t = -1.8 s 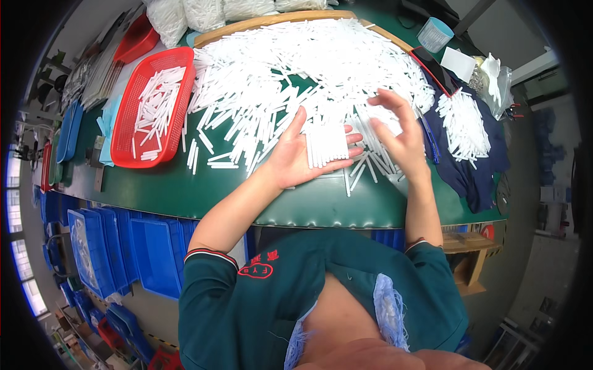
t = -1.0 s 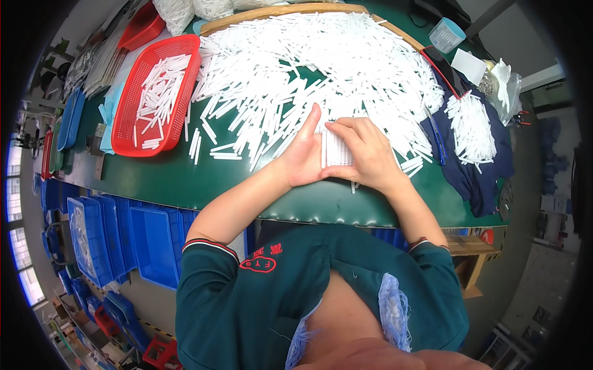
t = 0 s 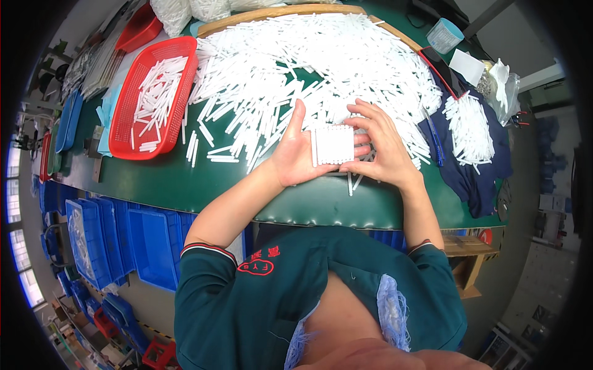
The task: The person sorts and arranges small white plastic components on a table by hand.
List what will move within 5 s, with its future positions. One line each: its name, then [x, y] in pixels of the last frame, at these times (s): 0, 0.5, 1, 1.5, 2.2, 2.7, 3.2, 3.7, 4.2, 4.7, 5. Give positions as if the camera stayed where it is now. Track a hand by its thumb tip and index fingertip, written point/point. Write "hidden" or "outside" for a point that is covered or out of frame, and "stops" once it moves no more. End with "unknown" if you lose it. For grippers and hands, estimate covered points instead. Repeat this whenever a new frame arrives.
single white plastic tube: hidden hidden hidden hidden hidden hidden hidden hidden [352, 141] [426, 117] hidden
left hand: [291, 96]/[358, 120] [294, 98]/[356, 118] [306, 102]/[358, 127] [307, 103]/[359, 130] [294, 95]/[357, 120] unknown
right hand: [343, 171]/[348, 118] [337, 174]/[341, 120] [327, 176]/[333, 125] [328, 178]/[333, 125] [342, 170]/[350, 116] [382, 126]/[381, 122] [387, 121]/[386, 114] [382, 121]/[383, 113] [343, 161]/[336, 122] [407, 110]/[431, 81] [467, 114]/[487, 112]

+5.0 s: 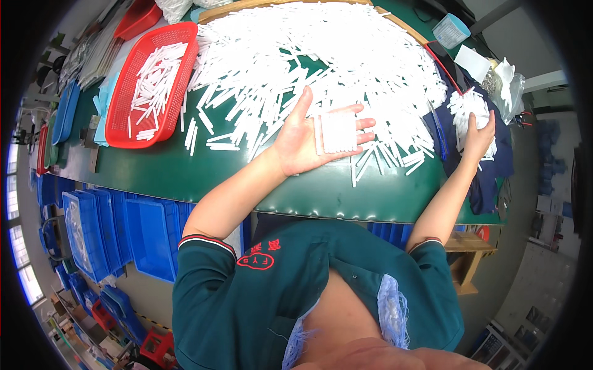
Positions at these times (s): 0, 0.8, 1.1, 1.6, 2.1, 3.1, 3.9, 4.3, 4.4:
right hand: [470, 110]/[491, 109] [380, 123]/[396, 87] [348, 156]/[357, 101] [336, 164]/[344, 108] [325, 166]/[333, 114] [335, 166]/[347, 107] [346, 162]/[352, 113] stops

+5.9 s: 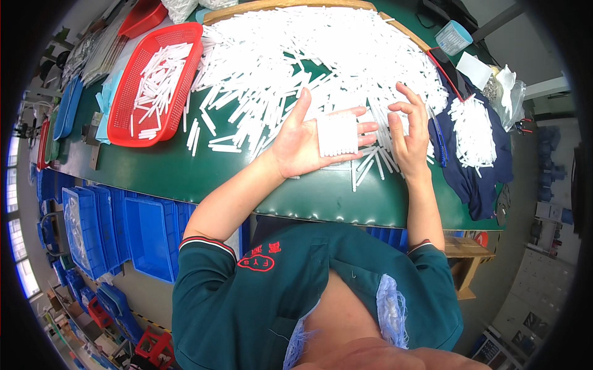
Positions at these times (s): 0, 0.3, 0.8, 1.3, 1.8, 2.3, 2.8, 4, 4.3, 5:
bunch of white plastic tubes: [337, 135] [337, 134] [337, 134] [337, 134] [337, 134] [337, 135] hidden [291, 88] [165, 72] hidden

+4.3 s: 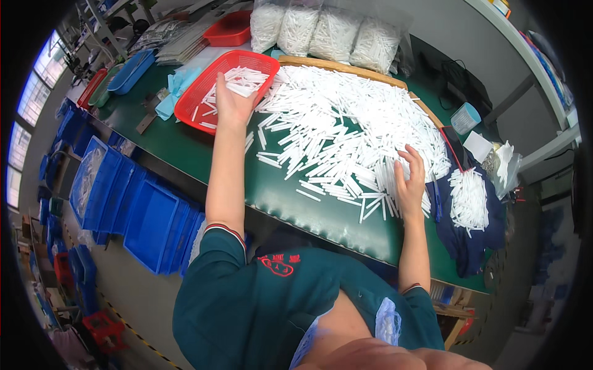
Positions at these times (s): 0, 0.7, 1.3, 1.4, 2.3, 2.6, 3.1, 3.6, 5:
bunch of white plastic tubes: hidden hidden hidden hidden [369, 119] [367, 113] [369, 111] [362, 121] [359, 129]
left hand: [217, 72]/[238, 65] [234, 59]/[228, 48] [375, 138]/[364, 96] [380, 138]/[367, 99] [373, 120]/[367, 108] [375, 108]/[369, 111] [377, 110]/[370, 111] [375, 118]/[372, 122] [373, 128]/[369, 132]
right hand: [397, 164]/[400, 154] [410, 164]/[405, 160] [368, 183]/[376, 176] [370, 181]/[377, 175] [375, 171]/[380, 158] [375, 169]/[383, 154] stops

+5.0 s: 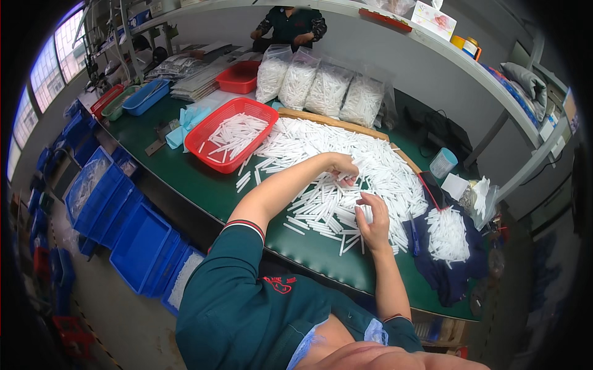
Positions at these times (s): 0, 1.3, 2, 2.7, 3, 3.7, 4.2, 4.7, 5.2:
bunch of white plastic tubes: [344, 177] [345, 163] [358, 213] [359, 216] [360, 216] [346, 210] [343, 214] [344, 218] [342, 219]
left hand: [356, 176]/[353, 180] [353, 158]/[351, 162] [375, 210]/[369, 215] [374, 213]/[374, 212] [374, 210]/[376, 210] [352, 202]/[360, 207] [339, 214]/[357, 210] [339, 222]/[361, 213] [334, 187]/[361, 206]
right hand: [357, 209]/[363, 195] [353, 211]/[366, 190] [349, 218]/[372, 184] [347, 221]/[365, 188] [350, 219]/[365, 188] [347, 221]/[370, 188] [339, 232]/[362, 192] [348, 228]/[374, 192] [331, 237]/[355, 195]

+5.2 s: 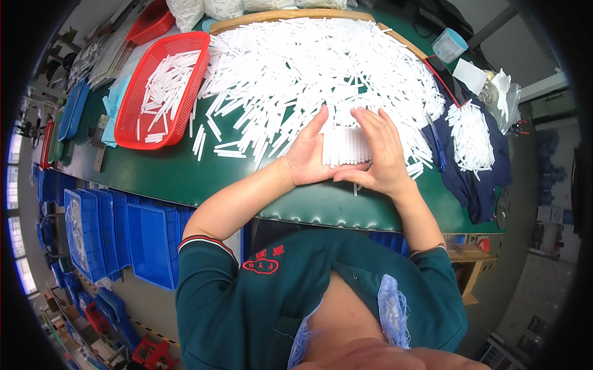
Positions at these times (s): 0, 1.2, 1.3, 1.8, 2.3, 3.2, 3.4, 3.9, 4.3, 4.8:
bunch of white plastic tubes: [346, 147] [346, 146] [345, 146] [346, 148] [345, 152] [347, 149] [346, 147] [345, 147] [345, 146] [352, 164]
left hand: [322, 104]/[365, 120] [313, 95]/[367, 117] [311, 95]/[366, 117] [315, 99]/[365, 121] [322, 106]/[366, 131] [312, 95]/[374, 130] [309, 94]/[373, 129] unknown
right hand: [337, 176]/[358, 114] [350, 171]/[364, 113] [350, 171]/[360, 117] [344, 173]/[355, 122] [337, 175]/[344, 128] [362, 165]/[383, 114] [364, 164]/[383, 116] [355, 174]/[368, 119] [354, 173]/[366, 119] [386, 184]/[362, 117]

